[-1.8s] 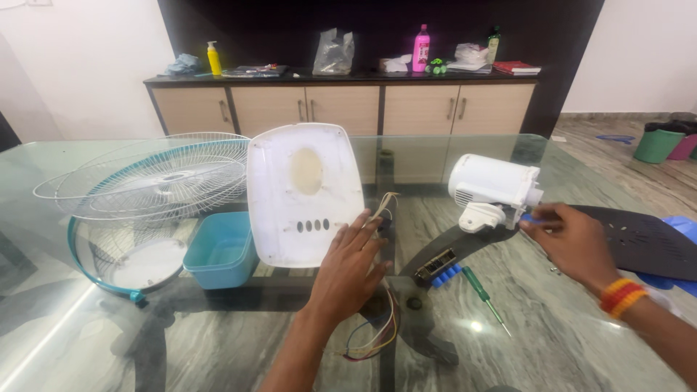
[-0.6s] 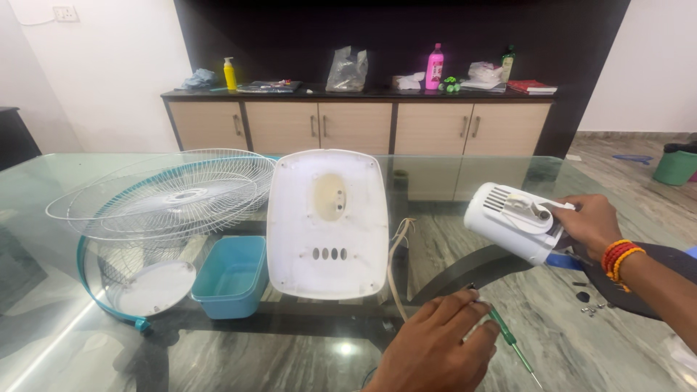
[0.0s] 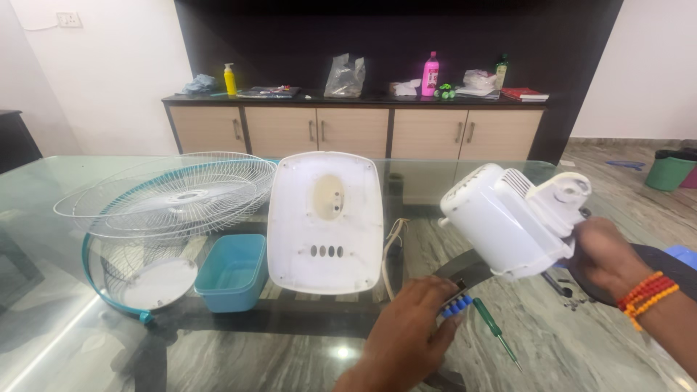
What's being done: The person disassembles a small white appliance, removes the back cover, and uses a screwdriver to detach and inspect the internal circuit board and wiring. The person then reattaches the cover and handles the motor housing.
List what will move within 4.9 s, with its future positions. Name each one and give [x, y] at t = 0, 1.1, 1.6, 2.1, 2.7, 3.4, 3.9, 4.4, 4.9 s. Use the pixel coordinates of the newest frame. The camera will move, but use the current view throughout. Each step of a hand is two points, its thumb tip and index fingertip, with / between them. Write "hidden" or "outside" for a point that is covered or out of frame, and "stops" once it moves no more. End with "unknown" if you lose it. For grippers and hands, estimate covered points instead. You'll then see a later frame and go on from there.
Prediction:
white fan motor housing: [510, 221] [410, 280] [401, 275] [434, 261] [417, 264] [450, 284] [435, 281] [397, 260] [387, 259]
green-handled screwdriver: [493, 328] [493, 328] [493, 328] [493, 328] [493, 328] hidden hidden [486, 315] [517, 305]
left hand: [458, 320]/[453, 292] [375, 275]/[381, 252] [353, 269]/[381, 257] [361, 255]/[395, 258] [346, 259]/[393, 255] [407, 260]/[389, 272] [390, 266]/[380, 265] [340, 253]/[361, 251] [327, 255]/[360, 250]
right hand: [564, 222]/[549, 216] [474, 305]/[465, 294] [460, 297]/[449, 300] [490, 272]/[483, 242] [487, 284]/[484, 247] [480, 335]/[499, 285] [458, 340]/[496, 276] [478, 329]/[485, 307] [518, 306]/[510, 294]

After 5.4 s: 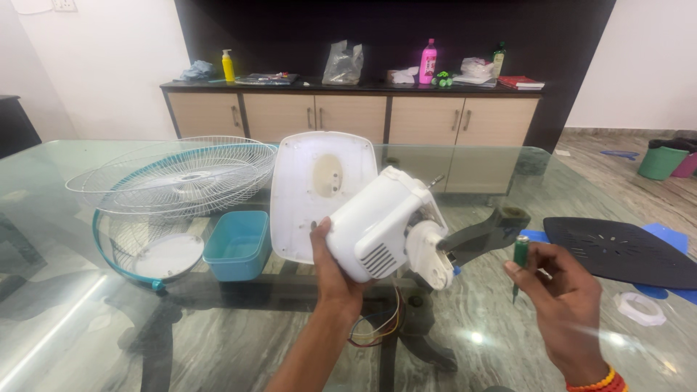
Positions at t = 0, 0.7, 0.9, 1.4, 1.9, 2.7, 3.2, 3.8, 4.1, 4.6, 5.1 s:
white fan motor housing: [381, 226] [428, 247] [430, 248] [431, 249] [429, 255] [421, 249] [449, 265] [460, 278] [487, 281] [492, 275] [497, 276]
green-handled screwdriver: [518, 265] [520, 301] [529, 303] [498, 304] [509, 305] [487, 329] [493, 325] [537, 287] [543, 303] [557, 299] [575, 320]
left hand: [322, 223]/[354, 220] [420, 244]/[379, 231] [419, 247]/[382, 229] [376, 235]/[373, 239] [371, 241]/[387, 247] [369, 236]/[369, 242] [431, 258]/[400, 234] [479, 296]/[418, 236] [505, 336]/[457, 231] [446, 253]/[434, 263] [462, 272]/[436, 259]
right hand: [511, 267]/[515, 253] [526, 306]/[535, 290] [531, 297]/[525, 292] [461, 305]/[477, 303] [475, 296]/[481, 322] [461, 285]/[468, 308] [465, 321]/[487, 351] [504, 275]/[504, 257] [503, 297]/[506, 259] [507, 279]/[517, 276] [524, 296]/[529, 279]

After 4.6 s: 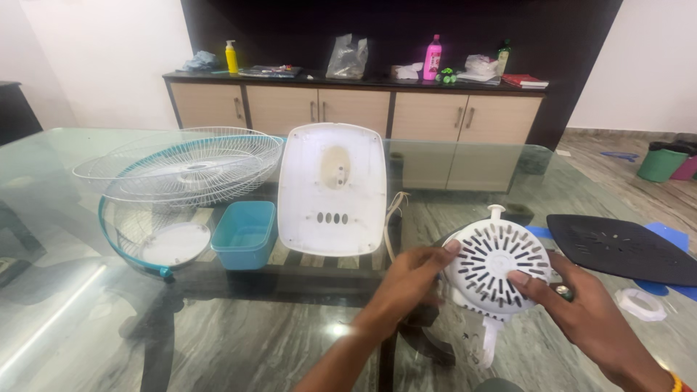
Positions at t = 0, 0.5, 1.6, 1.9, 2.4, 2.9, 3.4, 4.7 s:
white fan motor housing: [497, 268] [501, 269] [476, 250] [470, 264] [449, 275] [447, 290] stops
green-handled screwdriver: [562, 293] [578, 314] [540, 324] [532, 330] [545, 344] [566, 287] [510, 275] [495, 246]
left hand: [453, 245]/[438, 255] [469, 264]/[440, 251] [451, 252]/[426, 231] [456, 266]/[419, 233] [441, 253]/[413, 250] [446, 264]/[417, 269] [470, 277]/[406, 250] [465, 284]/[400, 236]
right hand: [512, 272]/[522, 270] [528, 290]/[533, 273] [492, 326]/[517, 258] [482, 333]/[506, 263] [501, 324]/[497, 290] [568, 260]/[546, 273] [499, 282]/[504, 272] [482, 244]/[488, 243]

